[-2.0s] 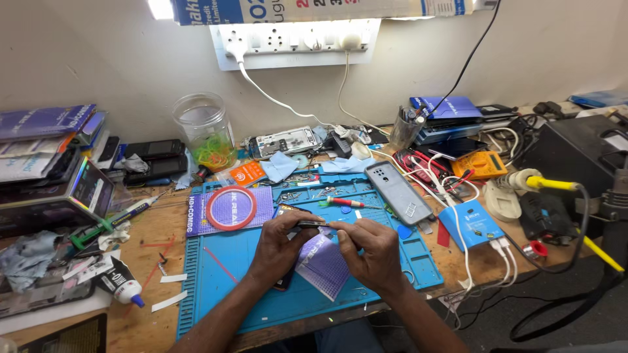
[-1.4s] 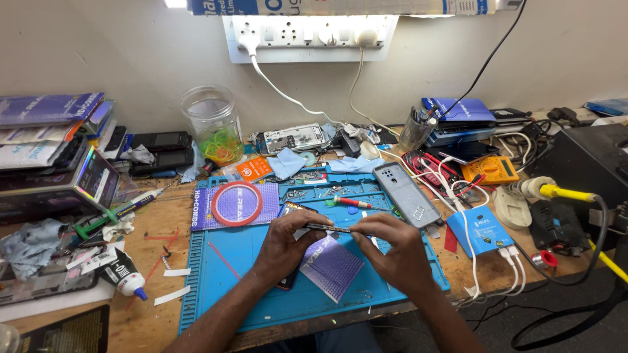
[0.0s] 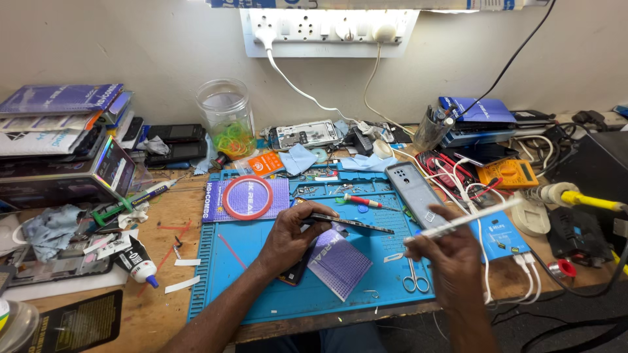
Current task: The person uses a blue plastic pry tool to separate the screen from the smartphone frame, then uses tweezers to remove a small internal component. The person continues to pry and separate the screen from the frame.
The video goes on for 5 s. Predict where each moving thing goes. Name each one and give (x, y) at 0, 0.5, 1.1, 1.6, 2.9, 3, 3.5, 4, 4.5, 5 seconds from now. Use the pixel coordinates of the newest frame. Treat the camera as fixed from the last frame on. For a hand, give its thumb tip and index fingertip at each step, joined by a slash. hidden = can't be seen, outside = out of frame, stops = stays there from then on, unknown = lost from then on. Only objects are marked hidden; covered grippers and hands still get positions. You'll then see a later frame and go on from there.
smartphone with black screen: (350, 224) (339, 221) (336, 220) (337, 223) (342, 222) (343, 222) (345, 222) (343, 222) (344, 222) (355, 228)
long metal tweezers: (463, 220) (406, 239) (392, 233) (387, 242) (391, 241) (393, 238) (399, 239) (400, 240) (404, 251) (375, 293)
right hand: (419, 240)/(429, 212) (356, 224)/(352, 211) (343, 228)/(346, 223) (340, 229)/(343, 226) (345, 230)/(348, 227) (347, 229)/(350, 226) (357, 230)/(360, 227) (355, 231)/(358, 227) (359, 233)/(365, 228) (350, 253)/(355, 243)

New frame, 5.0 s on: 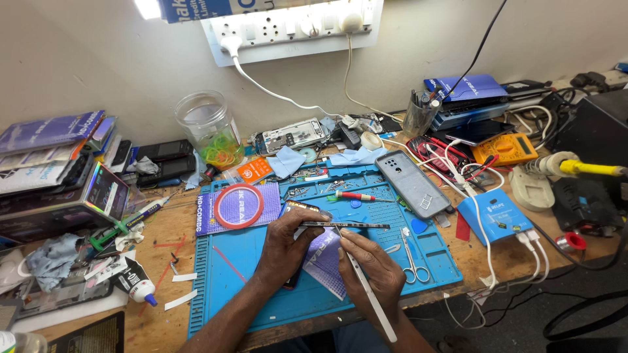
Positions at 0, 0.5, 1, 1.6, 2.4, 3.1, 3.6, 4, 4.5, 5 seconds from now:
smartphone with black screen: (345, 225) (346, 225) (321, 207) (322, 236) (352, 249) (302, 246) stops
long metal tweezers: (367, 287) (369, 289) (420, 230) (366, 223) stops
purple phone back cover: (293, 275) (293, 275) (293, 275) (293, 275) (293, 275) (256, 257) (251, 256) (246, 260) (244, 261) (193, 254)
left hand: (322, 230)/(326, 219) (322, 230)/(326, 219) (296, 209)/(295, 199) (301, 216)/(305, 205) (266, 244)/(266, 230) (254, 245)/(257, 232) (262, 246)/(258, 224) (256, 251)/(254, 226) (257, 250)/(251, 225) (201, 249)/(198, 222)
right hand: (339, 250)/(342, 239) (340, 253)/(342, 243) (398, 230)/(419, 244) (356, 246)/(354, 236) (376, 261)/(374, 251) (281, 266)/(275, 258) (298, 274)/(280, 272) (295, 285)/(279, 283) (300, 288)/(287, 286) (337, 240)/(331, 225)

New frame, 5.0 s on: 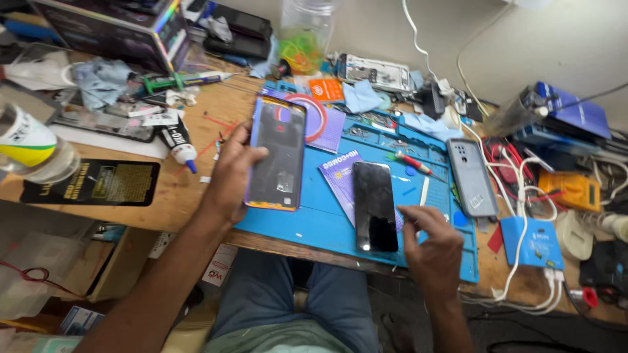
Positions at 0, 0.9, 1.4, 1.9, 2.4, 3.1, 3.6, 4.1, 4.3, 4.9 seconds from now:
purple phone back cover: (277, 154) (296, 200) (339, 227) (345, 230) (344, 228) (347, 231) (346, 232) (350, 236) stops
left hand: (259, 150)/(265, 120) (270, 184)/(300, 170) (336, 221)/(336, 184) (343, 227)/(337, 181) (341, 225)/(335, 181) (352, 234)/(355, 196) (350, 234)/(352, 195) (357, 242)/(349, 195) (358, 243)/(350, 194) (350, 238)/(354, 201)
right hand: (397, 209)/(399, 192) (396, 213)/(398, 195) (374, 208)/(376, 193) (366, 210)/(366, 199) (364, 205)/(365, 187) (364, 201)/(362, 195) (364, 199)/(363, 200) (352, 201)/(355, 207) (350, 202)/(353, 208) (355, 203)/(351, 203)

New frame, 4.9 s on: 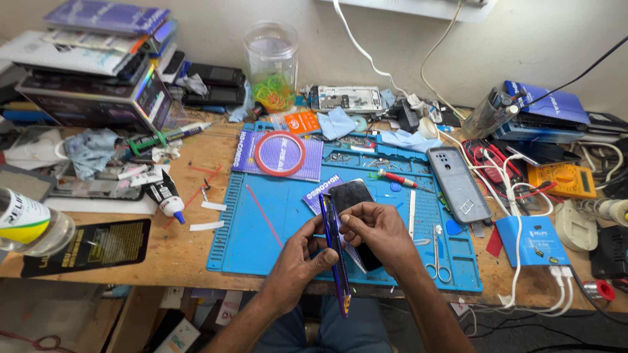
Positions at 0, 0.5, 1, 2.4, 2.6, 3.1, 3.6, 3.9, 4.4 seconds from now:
right hand: (341, 220)/(339, 221) (338, 228)/(340, 230) (340, 223)/(341, 229) (341, 216)/(340, 218) (357, 208)/(353, 207) (338, 222)/(338, 224) (342, 219)/(339, 221) stops

